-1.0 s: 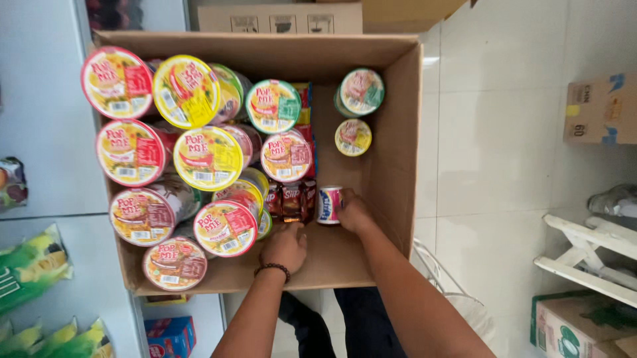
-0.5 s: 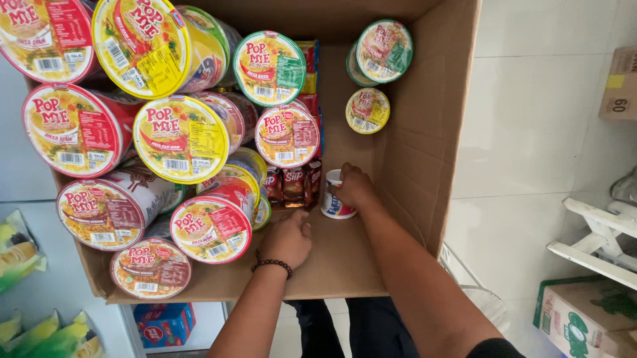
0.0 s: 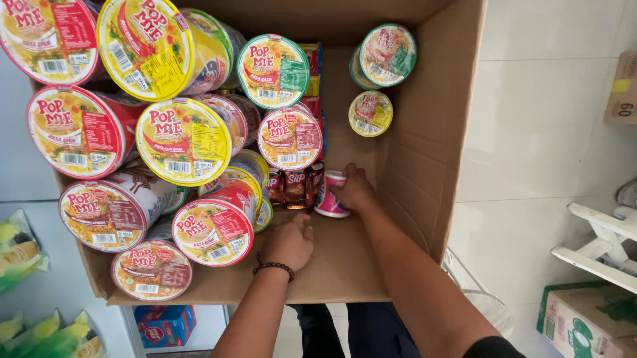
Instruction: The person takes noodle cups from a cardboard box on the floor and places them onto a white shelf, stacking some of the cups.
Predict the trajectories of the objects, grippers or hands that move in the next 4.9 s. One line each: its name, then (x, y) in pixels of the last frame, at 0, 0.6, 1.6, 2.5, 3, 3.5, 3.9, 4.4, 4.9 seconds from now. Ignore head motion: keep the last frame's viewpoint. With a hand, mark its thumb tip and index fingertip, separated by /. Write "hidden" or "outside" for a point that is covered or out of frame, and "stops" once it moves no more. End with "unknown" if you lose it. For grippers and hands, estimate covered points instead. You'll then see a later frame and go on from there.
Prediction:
pink Pop Mie noodle cup: (332, 195) (338, 191) (360, 187) (312, 242) hidden hidden hidden hidden hidden
left hand: (307, 227)/(307, 220) (308, 226)/(307, 219) (343, 212)/(334, 191) (232, 230)/(223, 172) unknown
right hand: (330, 188)/(345, 178) (337, 175)/(346, 168) (401, 149)/(371, 170) (382, 219)/(381, 120) unknown

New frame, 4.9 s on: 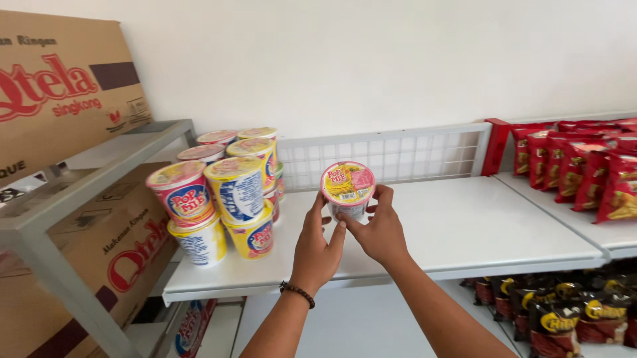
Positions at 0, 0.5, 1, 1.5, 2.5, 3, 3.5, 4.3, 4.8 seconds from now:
pink Pop Mie noodle cup: (348, 191) (304, 182) (298, 177) (298, 177) (299, 177) (301, 174) hidden hidden hidden
left hand: (342, 223)/(322, 194) (320, 249)/(320, 253) (323, 256)/(319, 254) (326, 259)/(320, 258) (324, 253)/(319, 255) (326, 245)/(324, 249) (398, 302)/(402, 298) outside outside
right hand: (338, 216)/(374, 190) (298, 193)/(323, 179) (293, 188)/(316, 177) (292, 188)/(315, 176) (296, 190)/(316, 179) (320, 196)/(341, 176) outside outside outside

